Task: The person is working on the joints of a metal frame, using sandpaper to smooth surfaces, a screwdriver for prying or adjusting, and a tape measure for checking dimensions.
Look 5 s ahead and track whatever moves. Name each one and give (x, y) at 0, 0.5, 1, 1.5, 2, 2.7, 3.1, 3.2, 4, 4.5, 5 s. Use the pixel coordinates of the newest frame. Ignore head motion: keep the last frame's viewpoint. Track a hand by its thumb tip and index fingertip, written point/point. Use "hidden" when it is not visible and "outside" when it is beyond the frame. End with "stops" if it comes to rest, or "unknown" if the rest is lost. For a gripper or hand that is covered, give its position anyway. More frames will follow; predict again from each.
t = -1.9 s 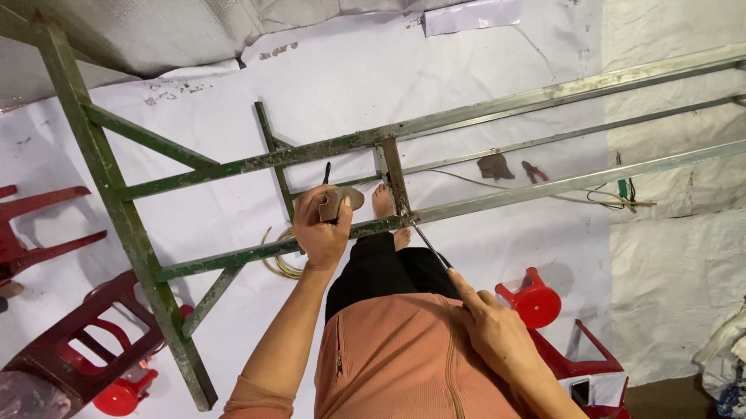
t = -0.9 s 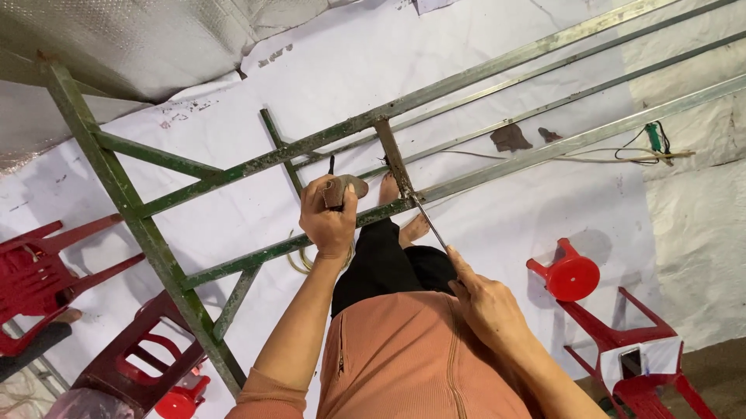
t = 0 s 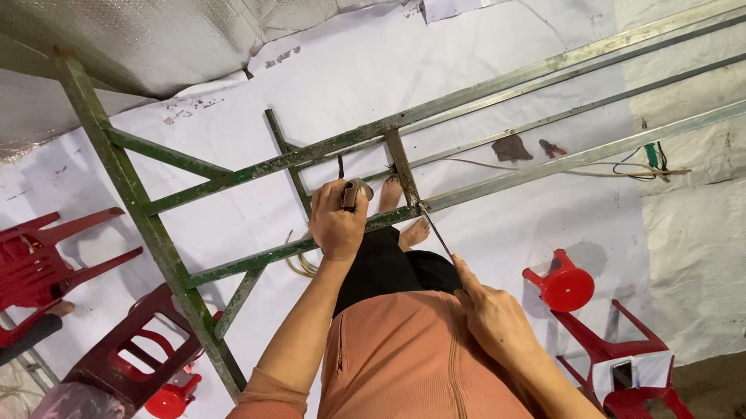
screwdriver with blue and orange handle: (452, 257) (443, 254) (446, 262) (446, 261) (449, 259) (449, 254) (519, 281) (544, 281) (449, 78) (424, 72) (416, 63)
small strapped flashlight bundled with brown sandpaper: (352, 194) (349, 190) (343, 187) (351, 188) (354, 189) (352, 188) (355, 190) (355, 188) (363, 187) (373, 184) (377, 187)
left hand: (357, 192)/(352, 185) (355, 187)/(348, 183) (351, 181)/(343, 180) (357, 182)/(350, 181) (357, 184)/(351, 181) (358, 184)/(352, 181) (360, 183)/(354, 185) (360, 182)/(355, 185) (370, 181)/(363, 182) (378, 185)/(371, 182) (380, 187)/(372, 184)
right hand: (460, 296)/(460, 253) (450, 293)/(448, 253) (451, 302)/(450, 258) (454, 299)/(452, 257) (455, 300)/(456, 257) (456, 295)/(452, 252) (564, 294)/(509, 262) (603, 304)/(528, 246) (429, 69)/(429, 72) (398, 58)/(410, 67) (395, 48)/(404, 65)

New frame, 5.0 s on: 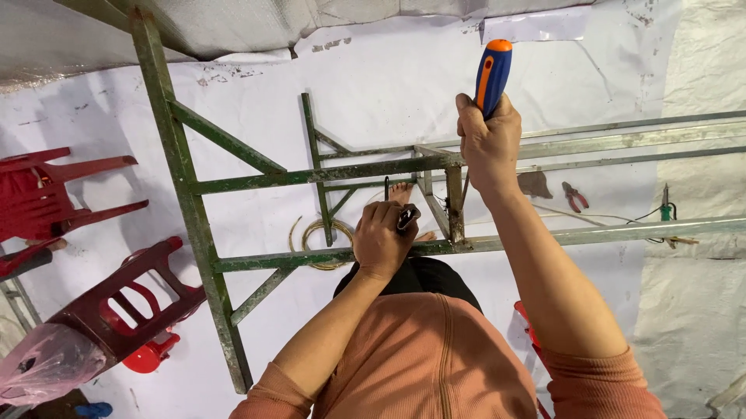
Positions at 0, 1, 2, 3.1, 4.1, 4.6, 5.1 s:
screwdriver with blue and orange handle: (484, 116) (486, 119) (484, 138) (493, 131) (479, 148) (495, 137) (492, 153)
right hand: (466, 96)/(470, 115) (453, 110)/(463, 123) (470, 113)/(477, 130) (478, 112)/(484, 126) (462, 125)/(470, 140) (470, 116)/(478, 134) (474, 134)/(480, 155)

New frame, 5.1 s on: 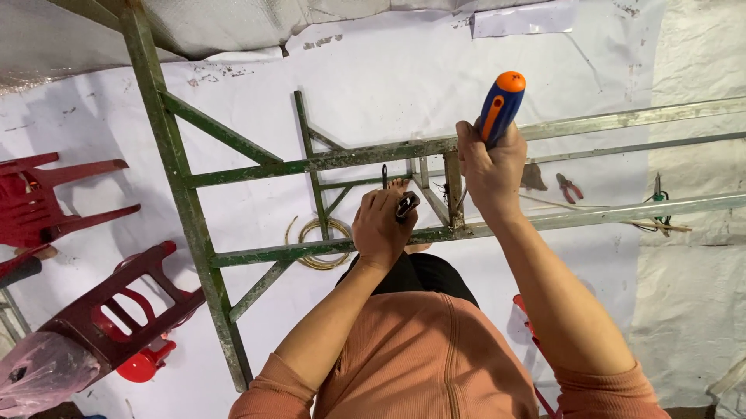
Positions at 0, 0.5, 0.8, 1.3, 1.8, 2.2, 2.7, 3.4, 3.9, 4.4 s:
screwdriver with blue and orange handle: (486, 141) (506, 118) (505, 118) (491, 132) (486, 130) (482, 130) (474, 132) (470, 131) (471, 138) (529, 165)
right hand: (468, 122)/(475, 143) (472, 111)/(488, 117) (473, 104)/(480, 126) (470, 110)/(479, 133) (465, 111)/(475, 131) (463, 107)/(475, 127) (451, 114)/(466, 133) (450, 111)/(463, 129) (454, 120)/(467, 136) (515, 147)/(506, 171)

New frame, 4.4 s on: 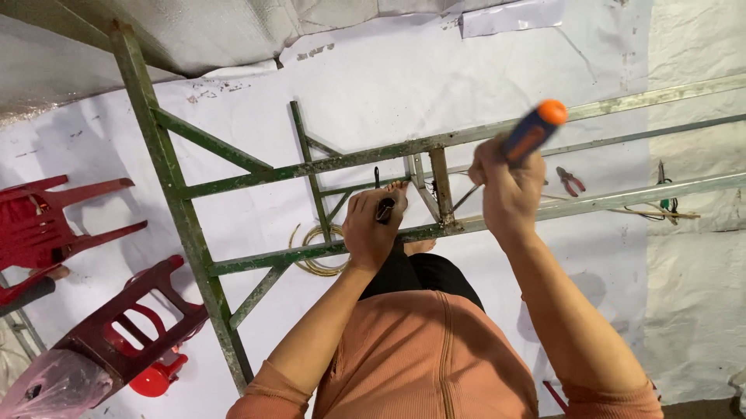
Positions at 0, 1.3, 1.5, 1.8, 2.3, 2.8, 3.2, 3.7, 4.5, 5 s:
screwdriver with blue and orange handle: (508, 155) (583, 340) (516, 324) (471, 269) (473, 258) (460, 257) (457, 260) (451, 247) (457, 259) (463, 259)
small strapped flashlight bundled with brown sandpaper: (386, 208) (392, 218) (387, 207) (383, 201) (382, 202) (383, 159) (434, 130) (436, 133) (440, 135) (443, 132)
left hand: (397, 202)/(393, 197) (383, 222)/(379, 215) (383, 211)/(385, 199) (382, 199)/(378, 197) (382, 200)/(380, 194) (395, 164)/(390, 154) (427, 148)/(426, 127) (430, 146)/(425, 135) stops
right hand: (493, 139)/(487, 162) (586, 364)/(592, 334) (503, 332)/(523, 269) (471, 290)/(464, 260) (479, 280)/(470, 248) (474, 292)/(459, 248) (469, 295)/(455, 251) (466, 276)/(453, 238) (470, 296)/(454, 254) (469, 284)/(460, 250)

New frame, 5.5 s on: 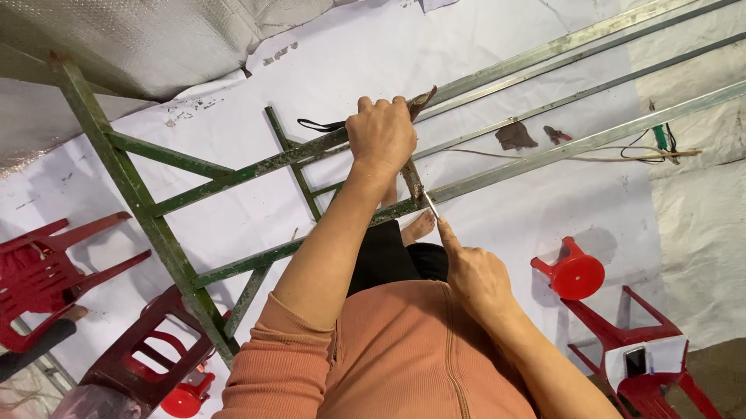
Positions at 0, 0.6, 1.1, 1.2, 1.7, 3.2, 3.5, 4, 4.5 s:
screwdriver with blue and orange handle: (445, 228) (444, 232) (439, 231) (438, 228) (493, 227) (546, 65) (544, 61) (535, 67) (552, 63)
small strapped flashlight bundled with brown sandpaper: (407, 109) (407, 111) (405, 111) (407, 111) (335, 154) (370, 181) stops
left hand: (398, 121)/(395, 115) (396, 124)/(395, 113) (396, 122)/(394, 114) (398, 126)/(393, 114) (342, 164)/(340, 137) (369, 177)/(366, 162) stops
right hand: (463, 258)/(442, 219) (464, 261)/(443, 221) (458, 261)/(438, 222) (454, 251)/(434, 214) (482, 226)/(456, 201) (528, 91)/(507, 82) (525, 98)/(503, 84) (507, 80)/(486, 89) (522, 78)/(503, 81)

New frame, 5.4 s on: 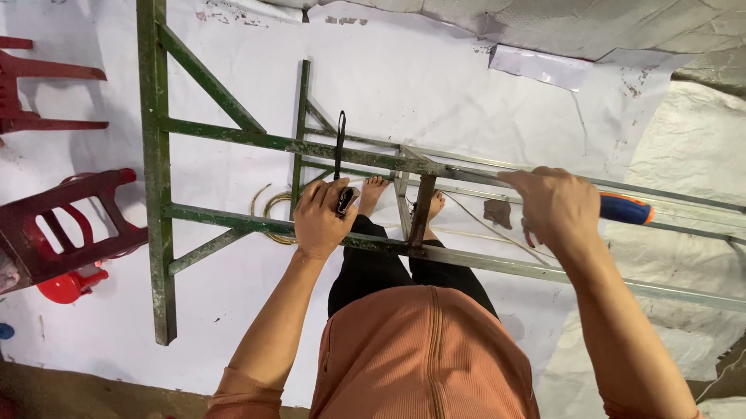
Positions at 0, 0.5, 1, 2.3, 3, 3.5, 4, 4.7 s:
screwdriver with blue and orange handle: (548, 192) (568, 191) (559, 186) (468, 296) (455, 307) (432, 321) (416, 322) (411, 324)
small strapped flashlight bundled with brown sandpaper: (346, 200) (344, 201) (345, 200) (339, 202) (344, 210) (334, 219) (351, 251) (357, 256)
left hand: (348, 193)/(347, 179) (346, 194)/(344, 179) (347, 194)/(343, 178) (354, 193)/(341, 183) (350, 209)/(348, 188) (341, 216)/(344, 196) (359, 242)/(370, 234) (369, 250)/(380, 244)
right hand: (522, 183)/(504, 182) (540, 181)/(526, 176) (531, 182)/(523, 175) (442, 302)/(441, 264) (448, 304)/(436, 269) (422, 315)/(419, 278) (407, 312)/(408, 280) (397, 314)/(406, 284)

